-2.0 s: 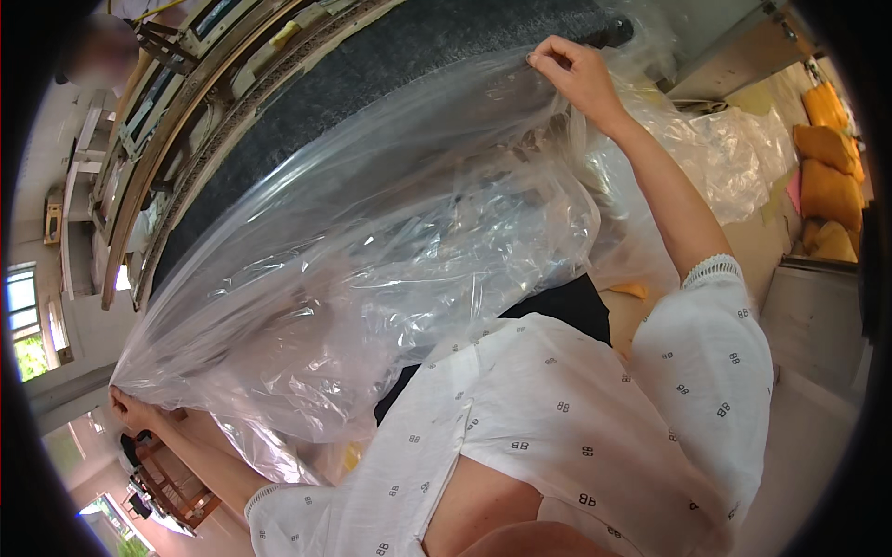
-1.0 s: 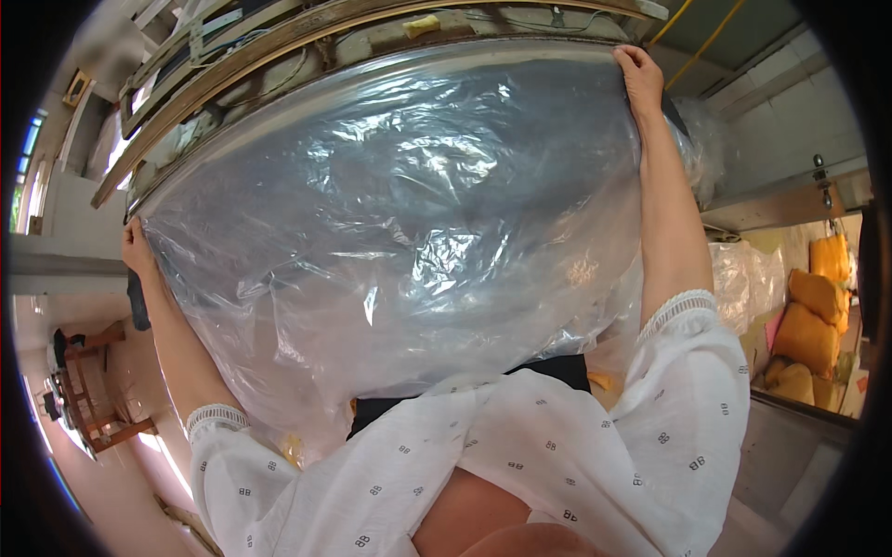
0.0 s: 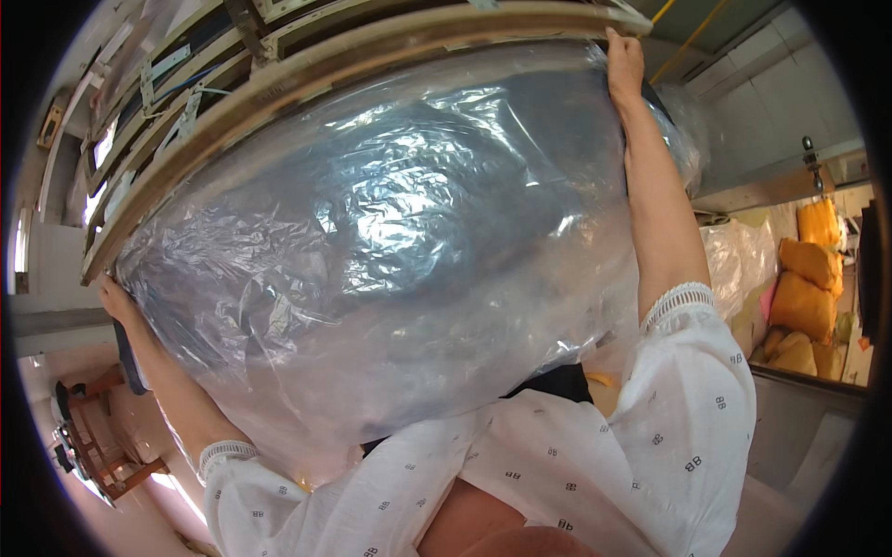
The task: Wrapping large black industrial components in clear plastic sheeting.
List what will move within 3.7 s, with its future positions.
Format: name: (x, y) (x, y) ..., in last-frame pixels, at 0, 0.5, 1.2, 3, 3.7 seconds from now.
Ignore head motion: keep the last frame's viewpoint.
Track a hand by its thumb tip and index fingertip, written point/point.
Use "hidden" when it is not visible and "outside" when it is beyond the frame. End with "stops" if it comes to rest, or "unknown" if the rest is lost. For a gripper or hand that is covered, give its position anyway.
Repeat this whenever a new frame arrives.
large clear plastic sheet: (390, 237) (394, 286) (492, 300) (336, 341) (468, 366)
left hand: (109, 273)/(111, 274) (84, 304)/(72, 299) (362, 177)/(350, 171) (171, 231)/(169, 233) (167, 227)/(165, 227)
right hand: (602, 33)/(606, 45) (605, 132)/(615, 142) (675, 338)/(678, 333) (223, 261)/(231, 238) (849, 325)/(835, 351)

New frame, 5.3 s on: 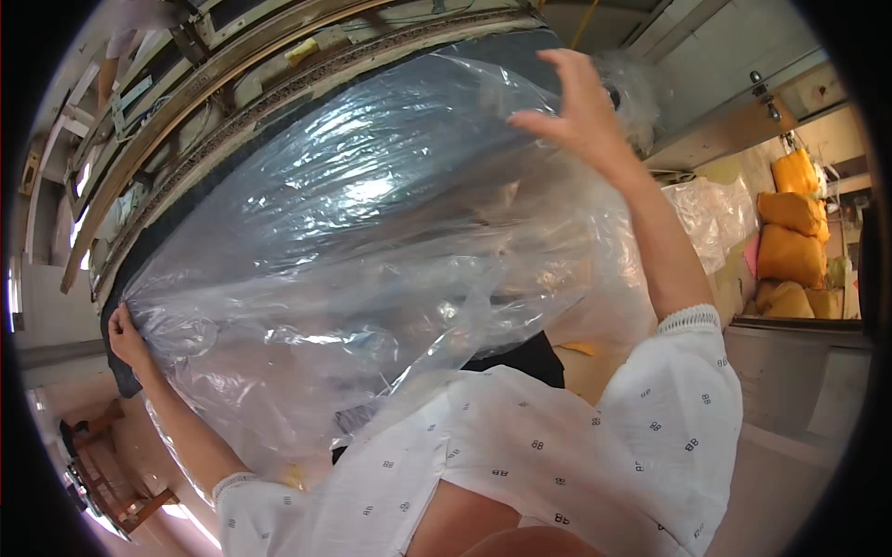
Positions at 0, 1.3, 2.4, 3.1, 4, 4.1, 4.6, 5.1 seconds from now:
large clear plastic sheet: (376, 258) (369, 249) (366, 244) (340, 291) (318, 246) (318, 244) (327, 234) (292, 275)
left hand: (121, 306)/(120, 311) (115, 340)/(118, 344) (115, 354)/(118, 355) (137, 438)/(137, 434) (103, 269)/(104, 273) (104, 269)/(105, 274) (92, 308)/(95, 303) (62, 415)/(63, 409)
right hand: (536, 82)/(554, 62) (529, 68)/(554, 58) (520, 49)/(527, 34) (476, 39)/(479, 37) (494, 13)/(510, 13) (495, 13)/(514, 12) outside/(517, 10) (445, 58)/(446, 72)

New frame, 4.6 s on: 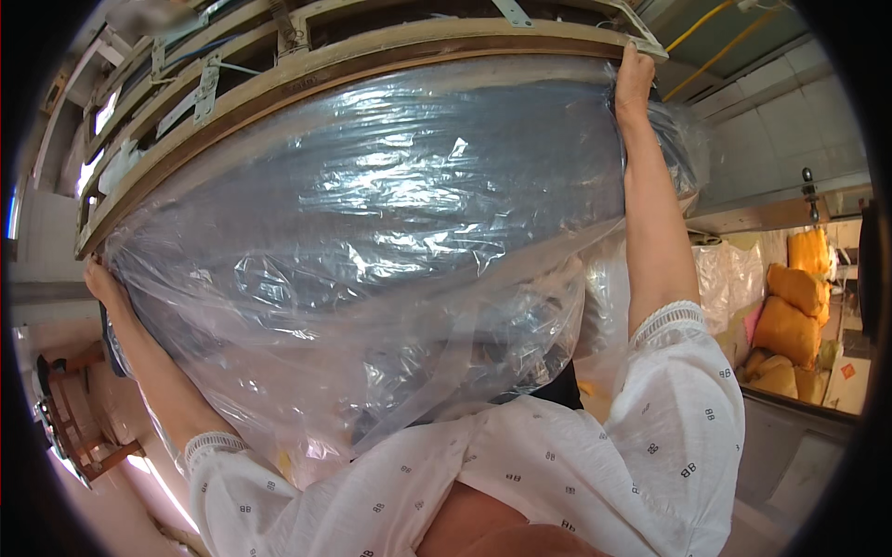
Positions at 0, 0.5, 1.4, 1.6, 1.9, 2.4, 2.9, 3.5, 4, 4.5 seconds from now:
large clear plastic sheet: (383, 251) (345, 297) (472, 347) (504, 336) (534, 316) (500, 284) (426, 323) (435, 234) (365, 315) (376, 305)
left hand: (86, 270)/(90, 264) (44, 390)/(45, 382) (465, 209)/(476, 178) (565, 181)/(586, 163) (579, 186)/(586, 176) (304, 118)/(293, 93) (87, 292)/(82, 293) (91, 337)/(89, 340) (113, 258)/(112, 259) (89, 277)/(91, 279)
right hand: (614, 42)/(616, 55) (572, 103)/(558, 113) (559, 230)/(538, 185) (582, 241)/(566, 187) (630, 230)/(606, 188) (608, 148)/(608, 143) (712, 253)/(712, 252) (644, 116)/(653, 109) (664, 89)/(683, 91) (446, 340)/(447, 321)

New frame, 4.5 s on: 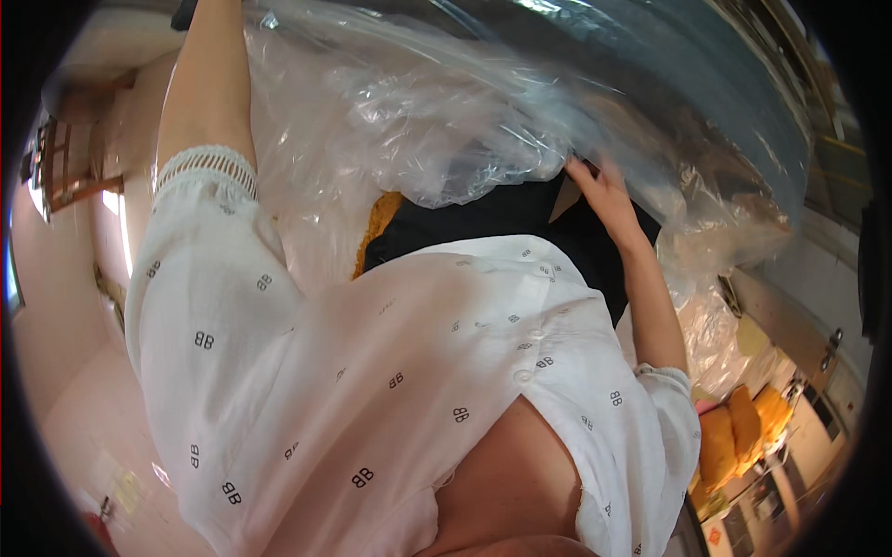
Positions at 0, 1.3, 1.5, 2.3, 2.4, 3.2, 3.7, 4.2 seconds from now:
large clear plastic sheet: (474, 118) (655, 169) (688, 142) (607, 108) (598, 96) (594, 82) (506, 57) (547, 58)
left hand: outside outside outside outside outside/(164, 2) (110, 68)/(117, 60) outside outside

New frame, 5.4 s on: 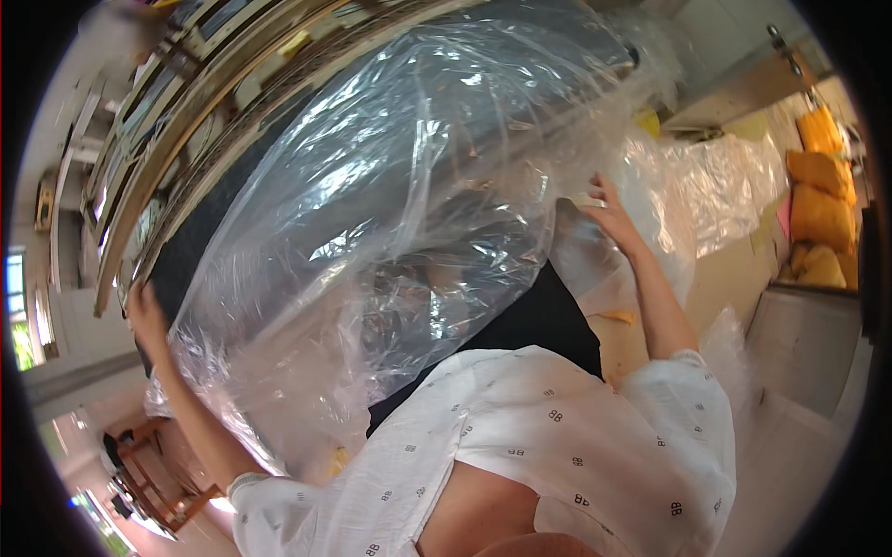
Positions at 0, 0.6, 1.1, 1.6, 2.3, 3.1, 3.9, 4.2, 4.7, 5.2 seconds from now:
large clear plastic sheet: (390, 230) (485, 178) (381, 234) (364, 234) (375, 259) (339, 236) (325, 217) (327, 233) (383, 287) (363, 330)
left hand: (149, 286)/(140, 278) (283, 165)/(269, 167) (187, 340)/(186, 346) (177, 323)/(179, 326) (237, 411)/(240, 409) (145, 243)/(147, 242) (140, 262)/(143, 267) (137, 330)/(137, 330) (419, 154)/(405, 118) (501, 209)/(500, 198)
right hand: (588, 203)/(595, 179) (731, 42)/(733, 48) (525, 129)/(507, 91) (481, 58)/(482, 58) (444, 32)/(445, 21) outside outside (476, 35)/(495, 47) (535, 169)/(522, 147) (509, 250)/(488, 216)

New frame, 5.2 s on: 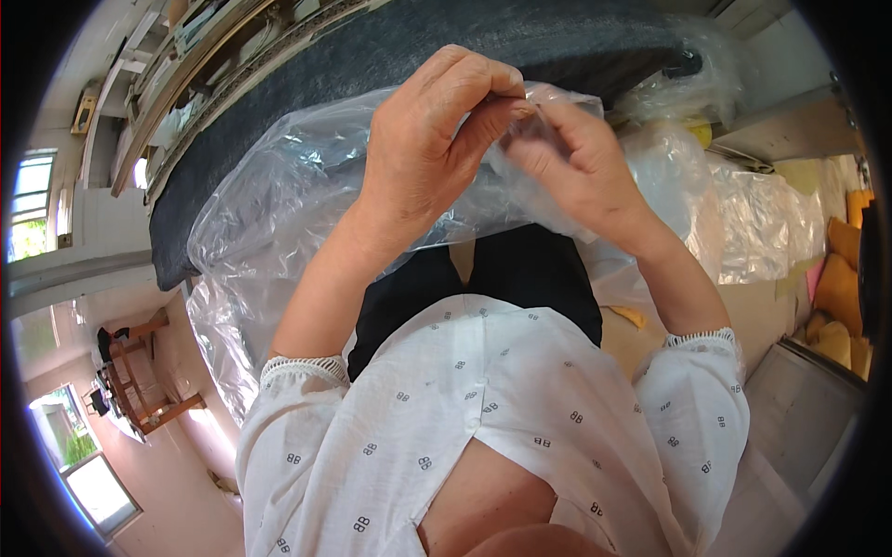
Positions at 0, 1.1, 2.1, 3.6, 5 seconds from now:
large clear plastic sheet: (355, 195) (444, 113) (432, 141) (376, 198) (296, 266)
left hand: (513, 107)/(511, 92) (152, 160)/(158, 154) (149, 269)/(147, 271) (150, 229)/(149, 231) (154, 215)/(157, 217)

